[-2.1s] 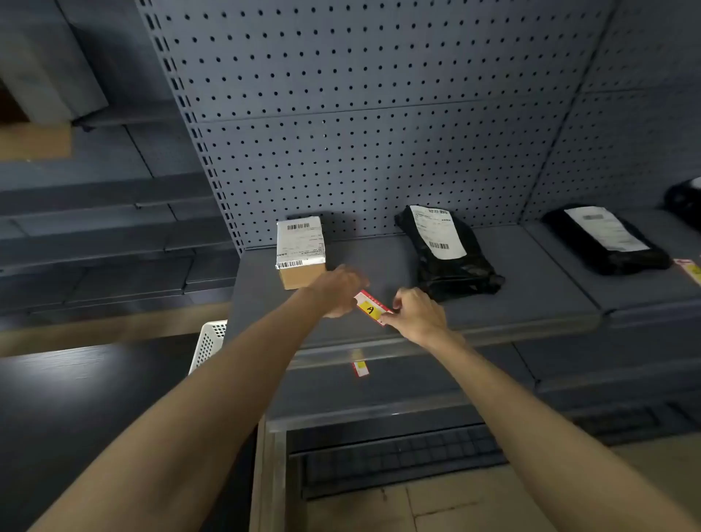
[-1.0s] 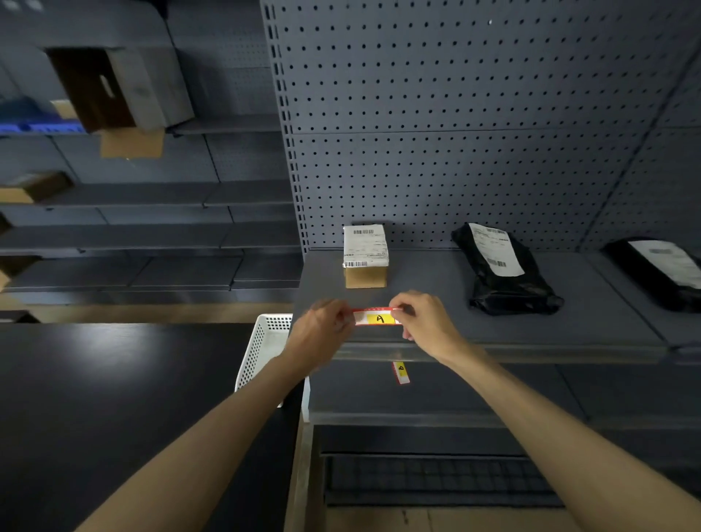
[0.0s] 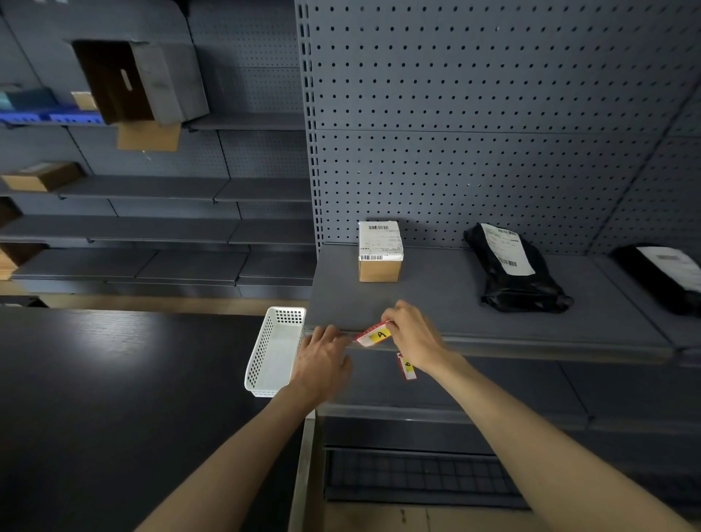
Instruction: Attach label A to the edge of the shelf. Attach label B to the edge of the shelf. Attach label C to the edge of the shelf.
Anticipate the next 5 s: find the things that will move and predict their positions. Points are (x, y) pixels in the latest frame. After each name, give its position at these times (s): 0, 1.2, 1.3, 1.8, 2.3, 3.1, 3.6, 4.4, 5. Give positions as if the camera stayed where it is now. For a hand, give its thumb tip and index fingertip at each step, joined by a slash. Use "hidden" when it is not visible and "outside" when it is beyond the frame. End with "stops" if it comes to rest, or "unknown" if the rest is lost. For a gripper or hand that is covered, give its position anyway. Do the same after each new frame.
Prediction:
red and yellow label B: (407, 367) (409, 365) (408, 362) (450, 384) (574, 387) (547, 339) stops
left hand: (349, 352)/(355, 333) (422, 372)/(394, 365) (417, 372)/(391, 362) (441, 391)/(442, 387) (559, 390)/(560, 384) (532, 370)/(531, 344) (543, 360)/(534, 335) outside outside
right hand: (387, 319)/(385, 323) (451, 385)/(453, 387) (454, 387)/(456, 389) (476, 398)/(479, 382) (598, 390)/(597, 391) (563, 334)/(555, 332) (577, 336)/(575, 325) outside outside

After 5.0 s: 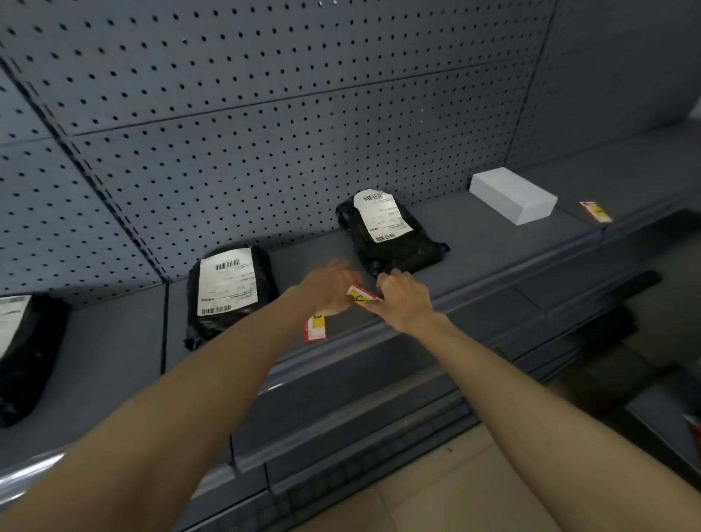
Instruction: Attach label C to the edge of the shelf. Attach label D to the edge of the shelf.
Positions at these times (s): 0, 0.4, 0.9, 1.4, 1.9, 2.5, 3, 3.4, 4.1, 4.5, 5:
red and yellow label C: (364, 296) (362, 291) (272, 324) (250, 359) (250, 368) (247, 368) (249, 381) stops
red and yellow label D: (315, 327) (315, 327) (315, 327) (315, 327) (315, 327) (315, 327) (315, 327) (311, 322) (325, 306) (357, 296) (438, 286)
left hand: (360, 297)/(362, 285) (349, 287)/(352, 276) (237, 340)/(232, 336) (211, 415)/(209, 405) (218, 419)/(217, 414) (220, 421)/(220, 399) (220, 425)/(218, 407) (265, 334)/(251, 334) (314, 322)/(293, 307) (351, 305)/(354, 296) (427, 304)/(421, 300)
right hand: (363, 300)/(381, 289) (372, 293)/(375, 285) (281, 319)/(275, 318) (255, 351)/(250, 353) (254, 360)/(250, 363) (254, 358)/(250, 362) (249, 370)/(252, 374) (296, 314)/(301, 313) (327, 311)/(334, 302) (370, 279)/(369, 277) (460, 272)/(454, 275)

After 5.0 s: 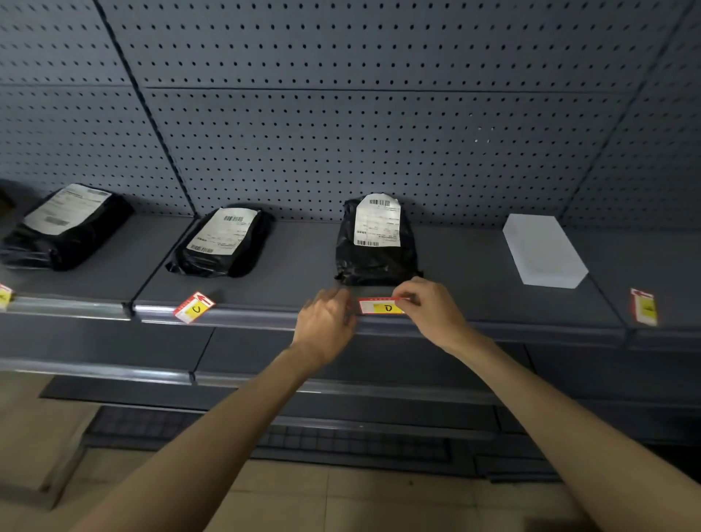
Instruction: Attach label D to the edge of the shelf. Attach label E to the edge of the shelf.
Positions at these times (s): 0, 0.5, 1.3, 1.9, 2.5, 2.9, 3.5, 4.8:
red and yellow label D: (382, 306) (384, 317) (380, 319) (375, 319) stops
red and yellow label E: (644, 307) (644, 307) (644, 307) (644, 307) (644, 307) (652, 302) (651, 302) (604, 319)
left hand: (351, 315)/(348, 310) (353, 341)/(356, 318) (352, 333)/(352, 318) (487, 285)/(467, 278) (677, 300)/(631, 289) (656, 321)/(629, 299) (647, 320)/(617, 292) (565, 352)/(558, 331)
right hand: (398, 300)/(391, 300) (400, 310)/(393, 312) (387, 310)/(389, 301) (537, 296)/(554, 294) (683, 302)/(698, 297) (673, 307)/(686, 301) (669, 312)/(681, 302) (621, 314)/(617, 313)

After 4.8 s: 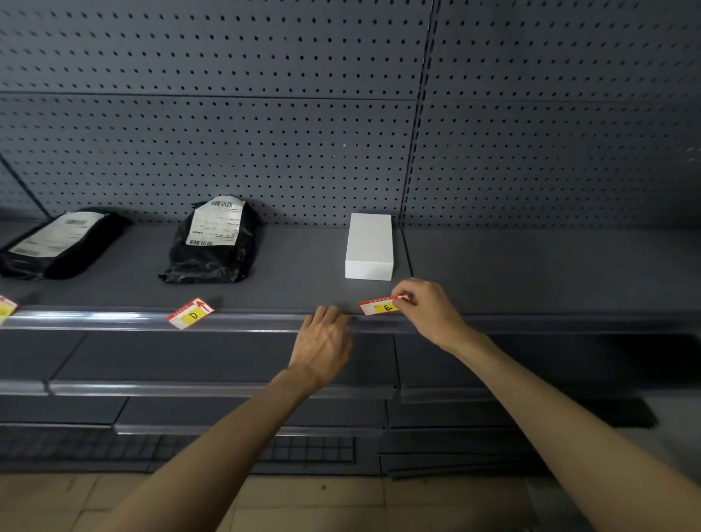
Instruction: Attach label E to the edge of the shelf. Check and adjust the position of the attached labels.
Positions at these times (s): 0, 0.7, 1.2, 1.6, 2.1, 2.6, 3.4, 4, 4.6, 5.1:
red and yellow label E: (382, 305) (369, 317) stops
left hand: (349, 337)/(350, 319) (347, 338)/(351, 317) (242, 302)/(236, 299) outside outside outside outside outside outside outside
right hand: (395, 300)/(393, 300) (377, 306)/(376, 309) (278, 282)/(297, 279) outside outside outside outside outside outside outside

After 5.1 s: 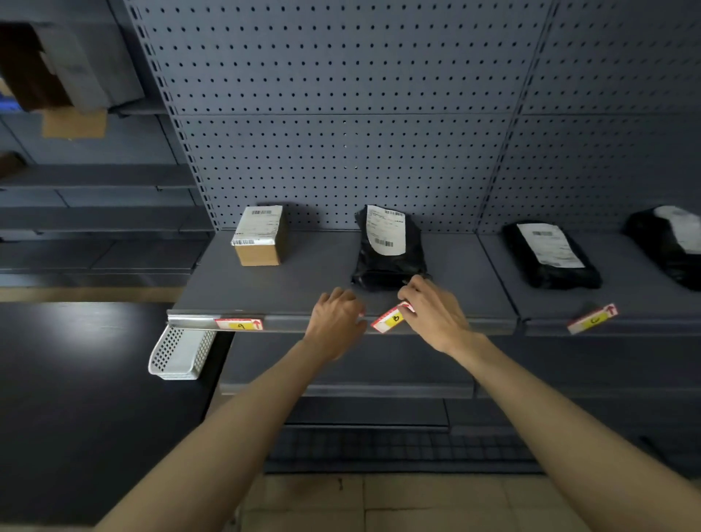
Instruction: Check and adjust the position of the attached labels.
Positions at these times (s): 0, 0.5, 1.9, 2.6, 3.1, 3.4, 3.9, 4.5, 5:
left hand: (366, 318)/(362, 310) (382, 316)/(379, 318) (557, 293)/(540, 297) (579, 321)/(580, 322) (605, 317)/(597, 316) (694, 283)/(673, 287) outside outside outside
right hand: (401, 303)/(402, 295) (411, 309)/(409, 309) (614, 300)/(617, 295) (626, 312)/(626, 316) (638, 315)/(635, 310) outside outside outside outside

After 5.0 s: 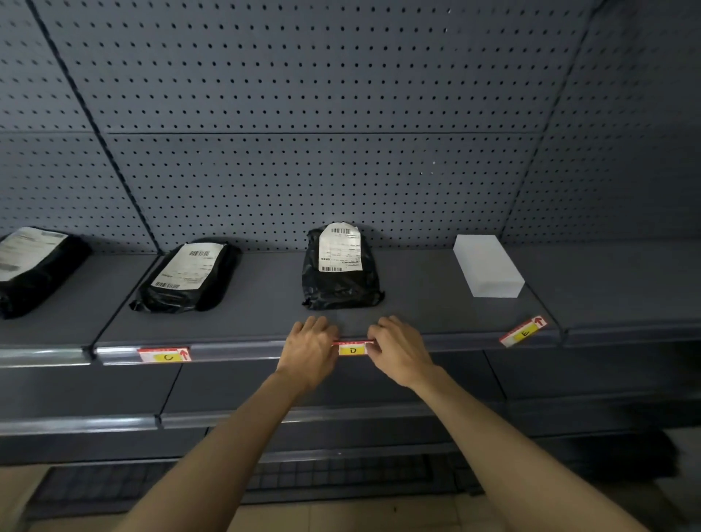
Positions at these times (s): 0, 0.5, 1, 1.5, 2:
red and yellow label D: (353, 348) (332, 347) stops
red and yellow label E: (524, 331) (520, 331) (517, 331) (518, 333) (512, 341)
left hand: (335, 345)/(334, 336) (453, 315)/(433, 310) (515, 332)/(506, 324) (510, 332)/(507, 327) (505, 336)/(505, 328)
right hand: (369, 339)/(373, 337) (500, 317)/(513, 319) (551, 325)/(544, 311) (553, 326)/(553, 324) (549, 338)/(542, 328)

